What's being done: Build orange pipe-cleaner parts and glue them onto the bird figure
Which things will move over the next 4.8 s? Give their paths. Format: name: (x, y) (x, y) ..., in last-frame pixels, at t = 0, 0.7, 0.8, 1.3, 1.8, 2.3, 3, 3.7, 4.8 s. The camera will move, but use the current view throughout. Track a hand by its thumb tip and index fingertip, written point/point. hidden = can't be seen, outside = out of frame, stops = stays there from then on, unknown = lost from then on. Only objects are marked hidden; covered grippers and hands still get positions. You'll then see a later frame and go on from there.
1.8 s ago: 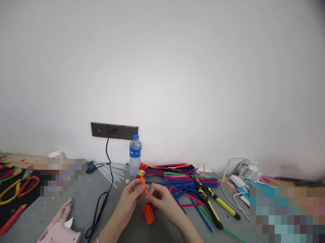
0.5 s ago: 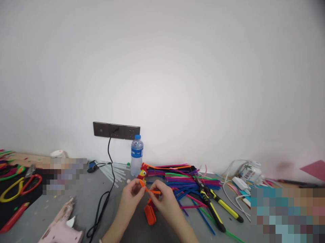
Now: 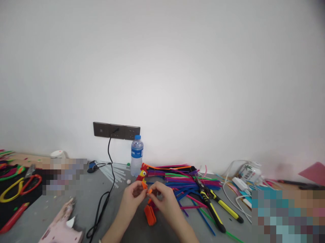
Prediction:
short orange pipe cleaner: (147, 190) (151, 194) (151, 194) (150, 194) (153, 217) (155, 205) (153, 201) (154, 198) (149, 189)
left hand: (150, 190)/(147, 189) (151, 194)/(150, 197) (151, 193)/(149, 196) (156, 200)/(155, 206) (159, 235)/(158, 234) (159, 210)/(158, 217) (156, 206)/(156, 218) (156, 209)/(154, 216) (149, 190)/(148, 191)
right hand: (150, 194)/(150, 196) (153, 193)/(154, 195) (153, 194)/(153, 196) (152, 198)/(153, 200) (155, 229)/(149, 217) (154, 204)/(154, 201) (152, 199)/(152, 196) (154, 196)/(154, 194) (153, 187)/(156, 188)

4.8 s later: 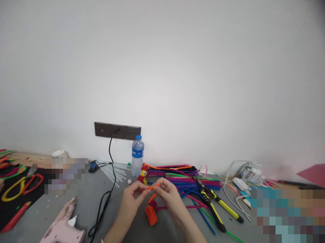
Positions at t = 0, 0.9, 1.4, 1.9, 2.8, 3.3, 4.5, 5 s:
left hand: (150, 189)/(149, 191) (152, 190)/(150, 190) (149, 190)/(149, 191) (147, 190)/(147, 191) (147, 185)/(145, 186) (145, 186)/(144, 188) (145, 186)/(144, 187) (148, 187)/(148, 188)
right hand: (154, 187)/(156, 188) (154, 185)/(158, 188) (155, 185)/(157, 188) (154, 187)/(158, 190) (158, 181)/(158, 182) (150, 186)/(149, 180) (155, 184)/(155, 185) (153, 185)/(155, 185)

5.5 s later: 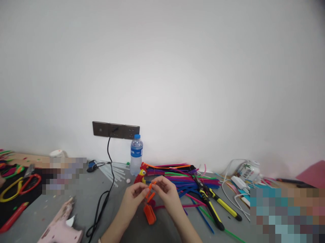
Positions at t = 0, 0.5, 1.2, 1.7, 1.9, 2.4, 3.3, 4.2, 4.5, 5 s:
short orange pipe cleaner: (150, 188) (150, 188) (151, 186) (152, 185) (154, 192) (154, 199) (153, 193) (155, 196) (153, 192) (153, 190)
left hand: (151, 188)/(150, 193) (152, 190)/(151, 193) (152, 190)/(151, 194) (152, 191)/(152, 195) (155, 195)/(154, 202) (159, 202)/(155, 208) (154, 197)/(155, 202) (154, 199)/(156, 203) (153, 192)/(154, 194) (155, 193)/(157, 201)
right hand: (152, 184)/(153, 184) (152, 184)/(155, 187) (155, 184)/(154, 184) (154, 187)/(150, 178) (153, 187)/(152, 179) (153, 192)/(153, 194) (154, 187)/(154, 190) (154, 190)/(154, 191) (156, 185)/(156, 188) (155, 182)/(157, 186)

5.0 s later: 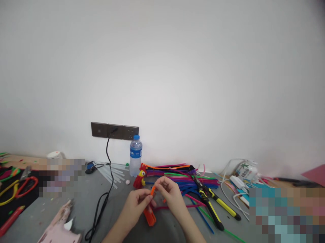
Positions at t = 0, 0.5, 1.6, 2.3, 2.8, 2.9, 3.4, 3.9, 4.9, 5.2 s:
short orange pipe cleaner: (153, 191) (151, 190) (151, 190) (152, 194) (150, 200) (150, 198) (151, 192) (152, 190) (150, 186) (148, 188)
left hand: (155, 195)/(157, 203) (154, 193)/(154, 203) (147, 195)/(152, 197) (152, 194)/(151, 206) (151, 201)/(150, 209) (150, 199)/(151, 207) (150, 194)/(146, 198) (153, 195)/(148, 197) (149, 188)/(148, 192) (149, 189)/(148, 193)
right hand: (155, 183)/(157, 187) (152, 189)/(154, 191) (148, 188)/(153, 193) (154, 185)/(158, 190) (150, 192)/(153, 194) (151, 190)/(154, 193) (150, 192)/(151, 192) (148, 191)/(152, 193) (147, 186)/(150, 190) (149, 188)/(149, 192)

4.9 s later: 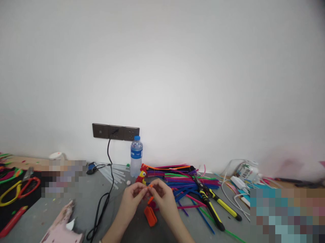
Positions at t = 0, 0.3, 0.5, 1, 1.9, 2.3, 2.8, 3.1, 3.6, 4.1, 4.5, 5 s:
left hand: (150, 189)/(149, 193) (150, 189)/(148, 194) (149, 189)/(147, 193) (150, 190)/(149, 194) (148, 190)/(149, 193) (150, 189)/(152, 190) (149, 189)/(145, 191) (150, 190)/(141, 196) (150, 190)/(142, 192) (151, 189)/(146, 180) (150, 191)/(145, 178) (152, 194)/(150, 178)
right hand: (148, 187)/(150, 190) (149, 188)/(149, 192) (149, 190)/(147, 195) (149, 186)/(151, 190) (146, 190)/(147, 189) (150, 187)/(149, 186) (150, 185)/(148, 185) (150, 184)/(149, 183) (150, 184)/(151, 191) (151, 187)/(151, 188) (151, 188)/(151, 188) (153, 189)/(153, 190)

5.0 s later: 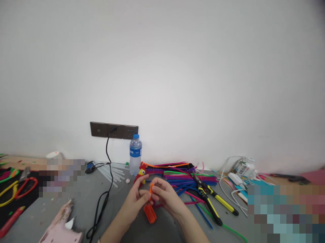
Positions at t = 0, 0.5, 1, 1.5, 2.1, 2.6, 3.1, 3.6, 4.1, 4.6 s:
short orange pipe cleaner: (151, 189) (152, 190) (161, 189) hidden hidden (147, 195) (147, 195) (147, 195) (147, 195) hidden
orange pipe-cleaner block: (150, 213) (150, 213) (150, 213) (151, 200) (149, 183) (140, 181) (128, 175) (140, 180) (141, 180) (136, 174)
pink hot glue gun: (61, 229) (61, 229) (61, 229) (61, 229) (61, 229) (61, 229) (61, 229) (61, 229) (57, 228) (151, 166)
left hand: (152, 192)/(149, 176) (151, 192)/(149, 176) (156, 236)/(147, 206) (149, 212)/(151, 196) (149, 192)/(147, 178) (142, 182)/(140, 179) (129, 175)/(128, 172) (142, 180)/(140, 178) (144, 180)/(143, 178) (138, 175)/(137, 172)
right hand: (153, 187)/(152, 188) (153, 188)/(152, 190) (159, 189)/(161, 188) (158, 180)/(158, 183) (151, 187)/(149, 181) (151, 189)/(146, 189) (155, 190)/(152, 195) (130, 203)/(124, 211) outside/(61, 217) (147, 173)/(140, 181)

